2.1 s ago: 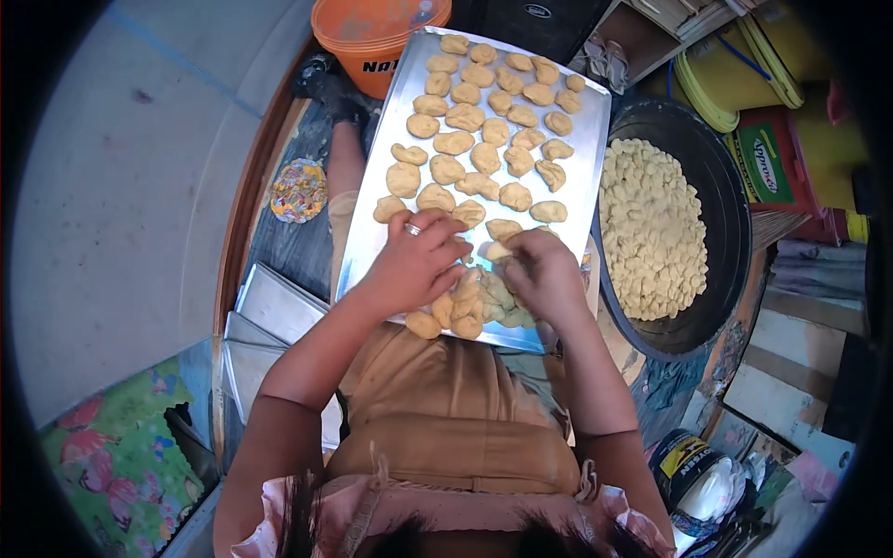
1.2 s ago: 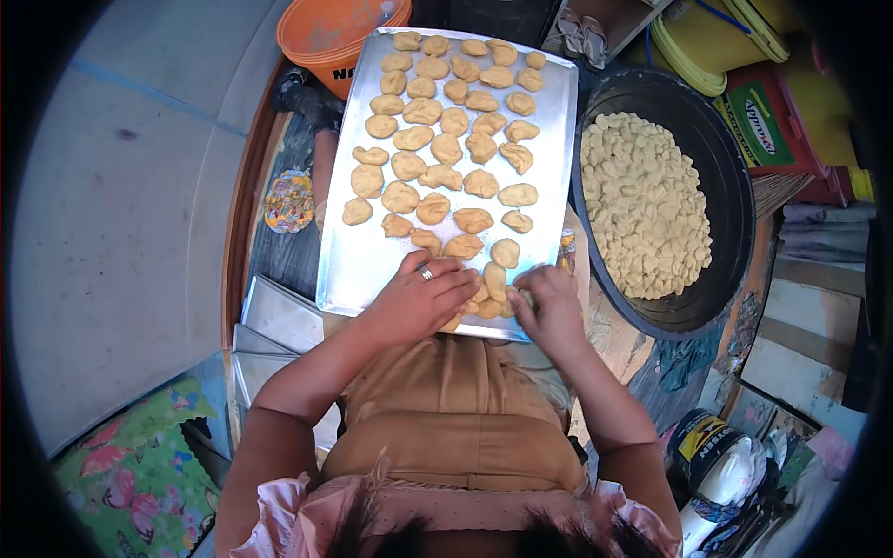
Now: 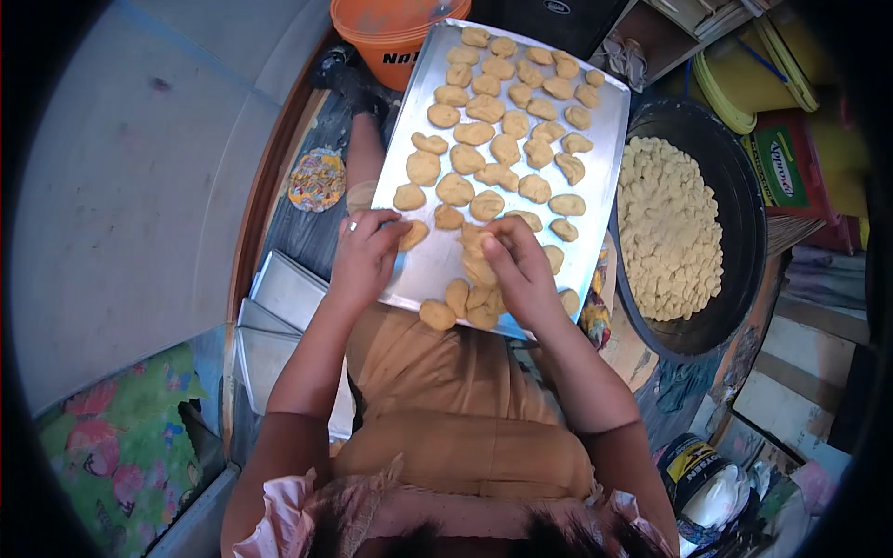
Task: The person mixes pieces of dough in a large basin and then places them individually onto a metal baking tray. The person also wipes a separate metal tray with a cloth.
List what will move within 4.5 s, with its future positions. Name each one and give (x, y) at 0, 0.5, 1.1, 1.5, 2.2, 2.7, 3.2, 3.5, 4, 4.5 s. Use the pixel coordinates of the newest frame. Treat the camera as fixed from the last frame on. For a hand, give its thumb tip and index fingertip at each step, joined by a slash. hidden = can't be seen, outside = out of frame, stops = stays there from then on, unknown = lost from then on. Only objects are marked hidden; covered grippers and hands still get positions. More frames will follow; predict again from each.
stretchy dough piece: (477, 248) (461, 269) (460, 262) (460, 266) (468, 255) (468, 270) (482, 259) (468, 259) stops
oblong dough piece: hidden hidden hidden hidden hidden hidden hidden hidden (482, 298) (502, 286)
left hand: (400, 236)/(407, 218) (410, 217)/(403, 175) (422, 190)/(423, 148) (438, 274)/(443, 239) (433, 248)/(440, 238) (438, 269)/(432, 258) (441, 266)/(452, 239) (445, 258)/(446, 246) (441, 265)/(449, 250) (484, 313)/(485, 293)
right hand: (486, 240)/(483, 234) (459, 281)/(449, 248) (462, 277)/(451, 241) (455, 283)/(464, 228) (487, 249)/(478, 234) (498, 258)/(487, 242) (495, 261)/(496, 244) (478, 277)/(471, 266) (514, 308)/(507, 285) (520, 290)/(516, 279)

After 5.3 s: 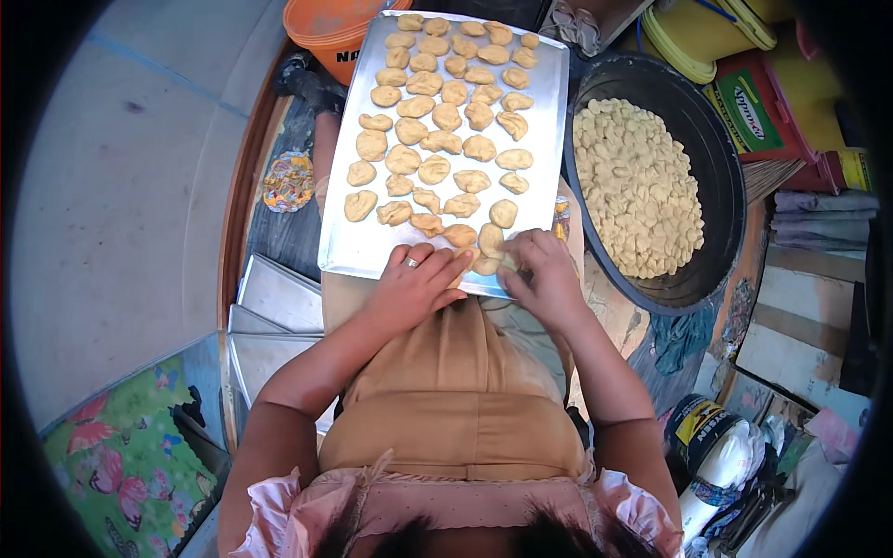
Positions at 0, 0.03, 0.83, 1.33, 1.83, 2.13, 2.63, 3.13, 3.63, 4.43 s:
handful of dough pieces: hidden hidden (462, 279) (332, 242) (331, 258) (331, 256) (330, 253) (344, 244) (342, 272) (397, 298)
small dough piece: hidden hidden hidden (370, 249) (393, 239) (393, 239) (384, 240) (367, 237) (375, 238) (388, 241)
round dough piece: hidden hidden hidden hidden (438, 267) (419, 243) hidden hidden hidden (423, 245)
left hand: (458, 293)/(460, 257) (458, 293)/(460, 258) (455, 299)/(458, 276) (340, 243)/(330, 231) (342, 250)/(344, 227) (348, 254)/(355, 234) (342, 244)/(340, 228) (347, 254)/(359, 239) (333, 251)/(333, 193) (379, 253)/(406, 249)
right hand: (503, 269)/(505, 245) (503, 267)/(503, 244) (515, 283)/(518, 262) (390, 258)/(384, 244) (433, 278)/(435, 251) (439, 259)/(427, 240) (393, 248)/(395, 236) (380, 250)/(371, 225) (359, 269)/(349, 224) (439, 298)/(436, 264)

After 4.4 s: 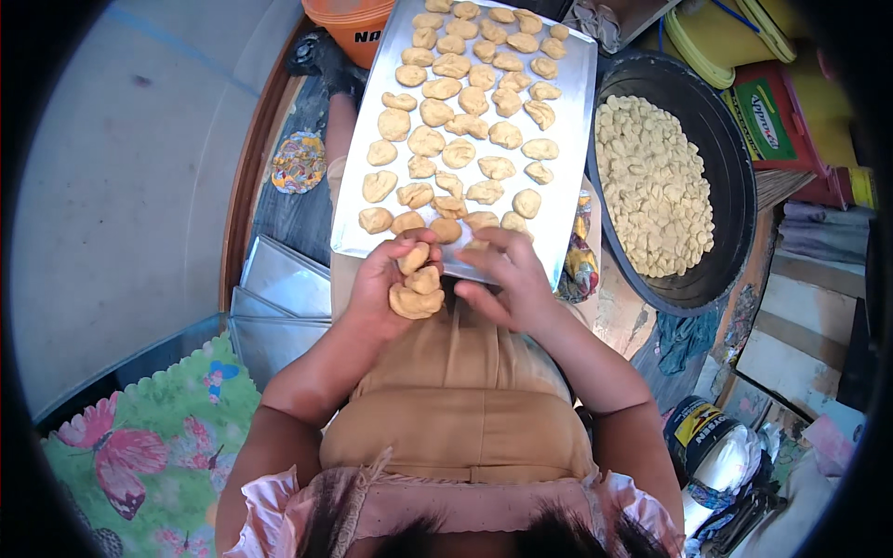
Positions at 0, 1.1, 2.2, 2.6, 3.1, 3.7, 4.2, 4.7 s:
handful of dough pieces: (416, 285) (471, 273) (488, 282) (485, 283) (467, 286) (459, 284) (455, 277) (392, 221)
small oval dough piece: (477, 248) (505, 255) (514, 255) stops
left hand: (399, 237)/(427, 234) (470, 273)/(485, 250) (493, 281)/(504, 254) (489, 282)/(498, 257) (479, 289)/(482, 263) (475, 287)/(476, 262) (470, 280)/(474, 255) (427, 220)/(416, 207)
right hand: (460, 286)/(459, 251) (512, 274)/(517, 256) (522, 235)/(517, 224) (519, 256)/(514, 231) (523, 202)/(527, 173) (538, 137)/(544, 121) (547, 77)/(553, 62) (551, 53)/(558, 46)

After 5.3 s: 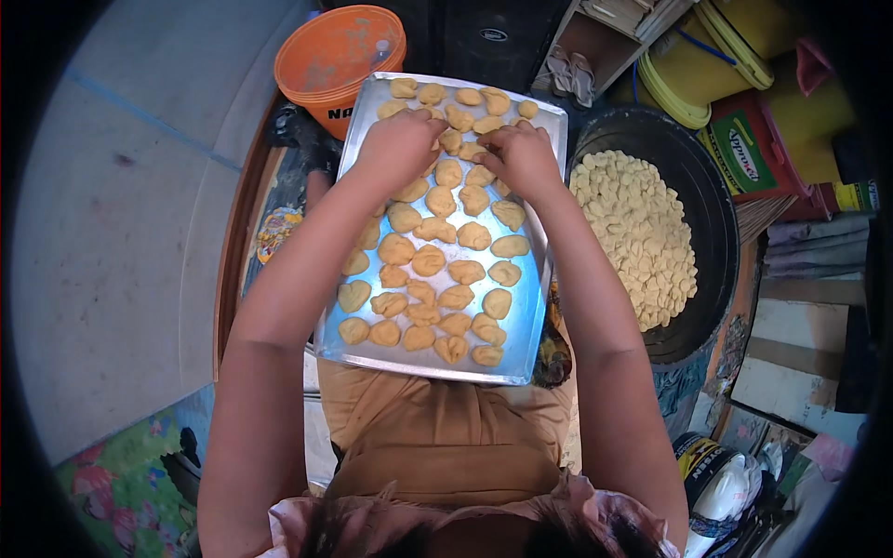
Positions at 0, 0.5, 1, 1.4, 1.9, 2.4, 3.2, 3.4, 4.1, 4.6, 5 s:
handful of dough pieces: hidden hidden hidden (423, 189) (391, 181) (394, 189) (382, 212) (402, 219) hidden hidden (451, 191)
left hand: (437, 148)/(438, 133) (465, 172)/(468, 158) (442, 173)/(448, 160) (431, 198)/(433, 178) (401, 188)/(401, 168) (396, 192)/(400, 175) (391, 213)/(393, 196) (407, 223)/(413, 206) (465, 216)/(471, 200) (478, 193)/(490, 174) (459, 193)/(465, 174)
right hand: (487, 150)/(491, 139) (513, 180)/(516, 168) (495, 179)/(492, 162) (487, 209)/(489, 191) (492, 203)/(496, 188) (454, 207)/(449, 186) (447, 232)/(445, 210) (472, 238)/(480, 215) (512, 235)/(517, 220) (513, 193)/(520, 174) (516, 219)/(522, 197)

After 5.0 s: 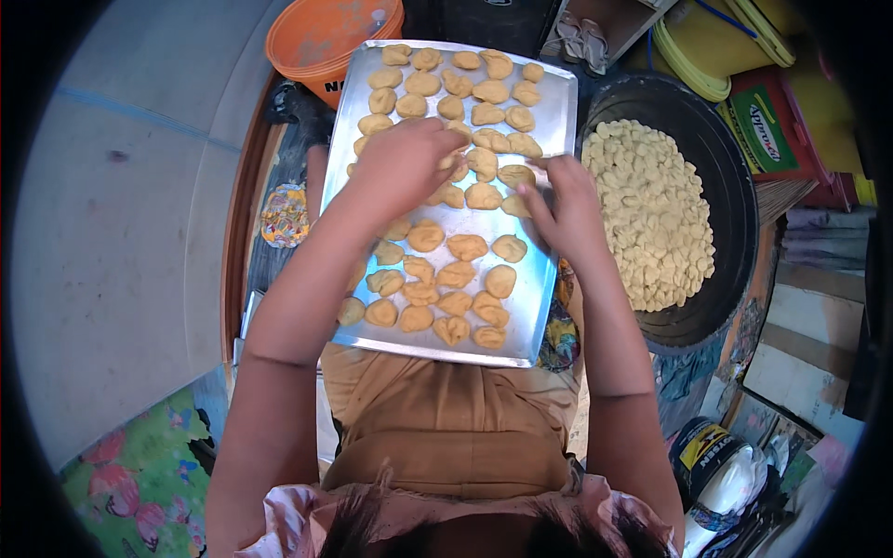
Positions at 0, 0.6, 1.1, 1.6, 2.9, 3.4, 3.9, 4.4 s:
oval dough piece: (500, 280) (500, 280) hidden hidden hidden (512, 262) stops
stretchy dough piece: (420, 293) (420, 293) (420, 293) (420, 293) (420, 293) (428, 290) (435, 288) (434, 276)
handful of dough pieces: (448, 160) (419, 223) (342, 223) (349, 207) hidden hidden hidden hidden
oblong dough piece: (490, 310) (490, 310) (490, 310) (490, 310) (490, 310) (490, 310) (498, 285) hidden
left hand: (457, 163)/(464, 142) (420, 226)/(426, 205) (355, 232)/(353, 204) (361, 213)/(352, 186) (422, 257)/(423, 239) (449, 262)/(455, 250) (418, 291)/(425, 273) (406, 293)/(412, 269)
right hand: (521, 191)/(527, 166) (484, 245)/(482, 231) (405, 233)/(394, 219) (415, 225)/(408, 204) (476, 264)/(482, 246) (515, 273)/(521, 255) (501, 299)/(497, 278) (472, 302)/(474, 281)

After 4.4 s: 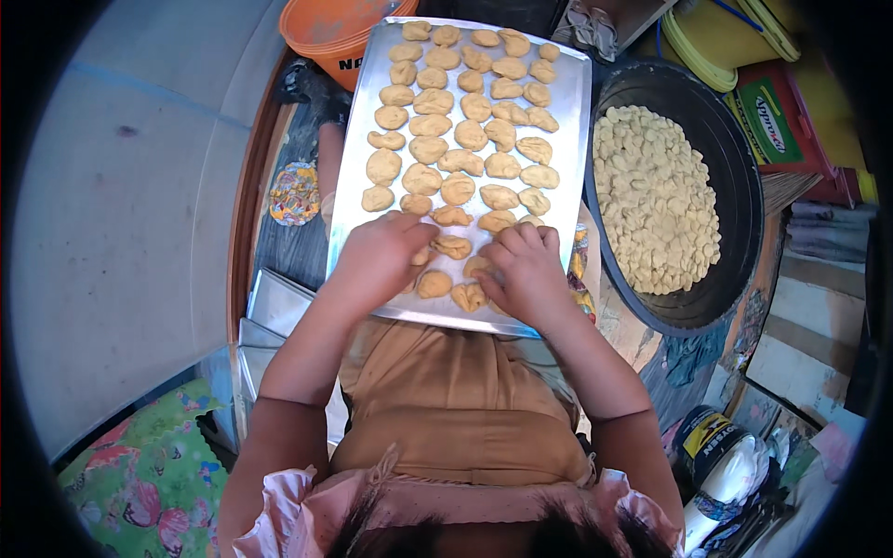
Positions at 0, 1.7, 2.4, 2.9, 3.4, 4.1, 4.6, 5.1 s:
handful of dough pieces: hidden hidden hidden (404, 299) (399, 289) (368, 281) (403, 296) (416, 266)
creased dough piece: (467, 296) (438, 269) (478, 282) (478, 282) (474, 284) (439, 281) (474, 293) (474, 293)
left hand: (424, 260)/(430, 235) (358, 266)/(370, 247) (421, 283)/(429, 266) (430, 301)/(420, 282) (415, 286)/(420, 258) (385, 275)/(383, 249) (414, 286)/(423, 260) (425, 264)/(438, 239)
right hand: (489, 270)/(492, 250) (452, 292)/(445, 270) (523, 302)/(512, 281) (521, 296)/(518, 285) (491, 297)/(485, 268) (458, 298)/(454, 266) (505, 292)/(509, 266) (466, 258)/(464, 234)

